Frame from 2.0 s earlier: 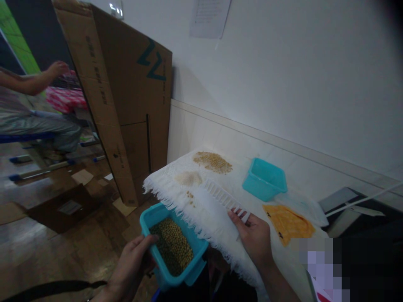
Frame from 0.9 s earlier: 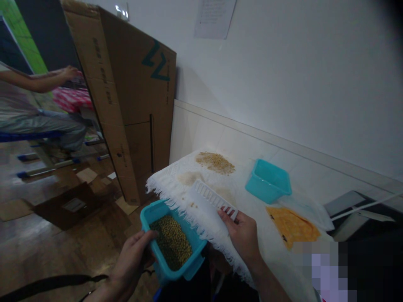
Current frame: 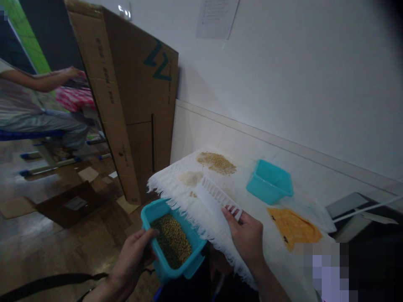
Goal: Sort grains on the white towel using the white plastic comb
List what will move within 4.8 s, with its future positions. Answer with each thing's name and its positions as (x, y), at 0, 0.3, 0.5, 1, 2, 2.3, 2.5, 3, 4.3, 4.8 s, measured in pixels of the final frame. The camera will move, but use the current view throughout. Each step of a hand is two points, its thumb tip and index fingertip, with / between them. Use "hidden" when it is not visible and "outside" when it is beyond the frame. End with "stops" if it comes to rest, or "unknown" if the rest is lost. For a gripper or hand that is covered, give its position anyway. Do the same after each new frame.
white plastic comb scraper: (215, 202) (217, 203) (213, 202) (204, 200) (192, 208) (253, 200) (249, 195) (218, 182) (201, 186) (207, 165)
teal container of beans: (173, 241) (173, 240) (173, 239) (170, 237) (165, 231) (166, 234) (167, 236) (170, 245) stops
right hand: (224, 207)/(224, 216) (224, 209)/(224, 218) (222, 210)/(221, 220) (211, 209)/(211, 220) (205, 215)/(202, 221) (254, 205)/(254, 211) (253, 204)/(250, 205) (220, 193)/(218, 188) (207, 189)/(208, 190) (212, 165)/(213, 167)

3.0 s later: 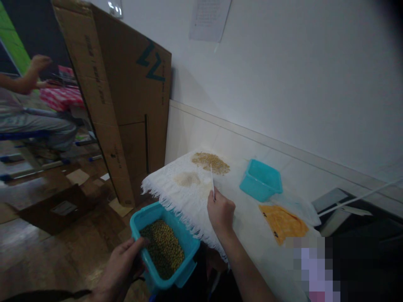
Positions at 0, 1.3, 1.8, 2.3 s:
white plastic comb scraper: (212, 182) (196, 186) (201, 165) (195, 171)
right hand: (214, 192)/(212, 188) (201, 189)/(202, 190) (206, 166)/(207, 167) (201, 176)/(199, 178)

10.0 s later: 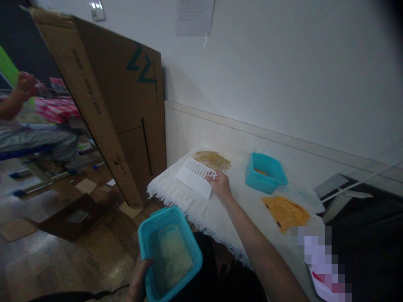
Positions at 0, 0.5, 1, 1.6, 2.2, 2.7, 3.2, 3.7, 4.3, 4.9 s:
white plastic comb scraper: (196, 176) (190, 179) (226, 184) (230, 191) (225, 197) (221, 200) (209, 206) (215, 194) (202, 199) (227, 188)
teal container of white rice: (170, 253) (170, 252) (171, 251) (172, 241) (174, 239) (174, 237) (173, 235) (172, 234) stops
right hand: (206, 177)/(208, 174) (198, 178)/(202, 176) (235, 185)/(240, 177) (240, 193)/(244, 185) (236, 197)/(238, 189) (231, 200)/(234, 191) (219, 204)/(221, 194) (225, 194)/(228, 184) (212, 199)/(214, 188) (237, 188)/(241, 181)

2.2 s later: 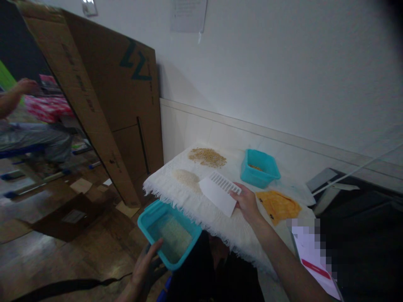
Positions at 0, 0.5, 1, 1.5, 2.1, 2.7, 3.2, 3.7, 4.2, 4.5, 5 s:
white plastic comb scraper: (219, 192) (215, 195) (204, 200) (210, 189) (197, 194) (222, 183) (217, 185) (220, 189) (221, 195) (215, 198) (218, 200)
right hand: (229, 191)/(232, 183) (225, 194)/(228, 186) (213, 198)/(216, 189) (219, 188)/(222, 179) (206, 193)/(209, 183) (231, 182)/(235, 176) (225, 185)/(229, 178) (230, 188)/(234, 182) (231, 194)/(236, 187) (226, 197)/(230, 189) (228, 200)/(233, 192)

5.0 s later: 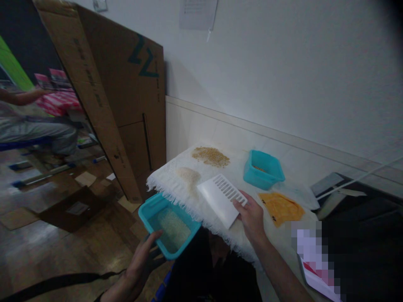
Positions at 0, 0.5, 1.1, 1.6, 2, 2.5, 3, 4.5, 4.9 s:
white plastic comb scraper: (221, 199) (215, 205) (215, 199) (202, 208) (213, 193) (201, 196) (205, 184) (193, 192) (221, 182)
teal container of white rice: (169, 225) (169, 225) (165, 222) stops
left hand: (162, 229)/(163, 229) (162, 228)/(163, 229) (158, 227)/(160, 228) (156, 227)/(159, 228) (154, 228)/(155, 229) (149, 225)/(152, 226) (147, 226)/(151, 227) (149, 225)/(151, 227) (155, 225)/(156, 227)
right hand: (232, 199)/(236, 192) (228, 202)/(231, 194) (224, 200)/(228, 192) (215, 204)/(218, 196) (222, 192)/(226, 185) (211, 193)/(215, 185) (213, 184)/(217, 176) (205, 189)/(207, 180) (230, 183)/(234, 176)

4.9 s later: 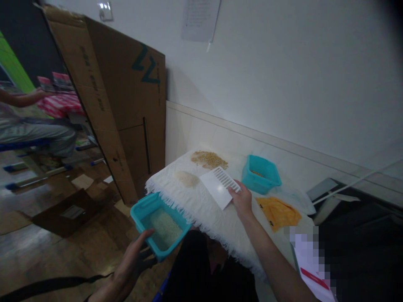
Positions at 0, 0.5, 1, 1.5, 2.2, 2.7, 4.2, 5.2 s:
white plastic comb scraper: (220, 186) (220, 192) (219, 197) (215, 203) (201, 214) (215, 200) (201, 192) (190, 191)
right hand: (229, 187)/(232, 181) (229, 192)/(232, 185) (228, 198)/(232, 191) (224, 203)/(228, 196) (212, 212)/(216, 203) (225, 199)/(230, 193) (209, 191)/(213, 183) (199, 190)/(203, 181)

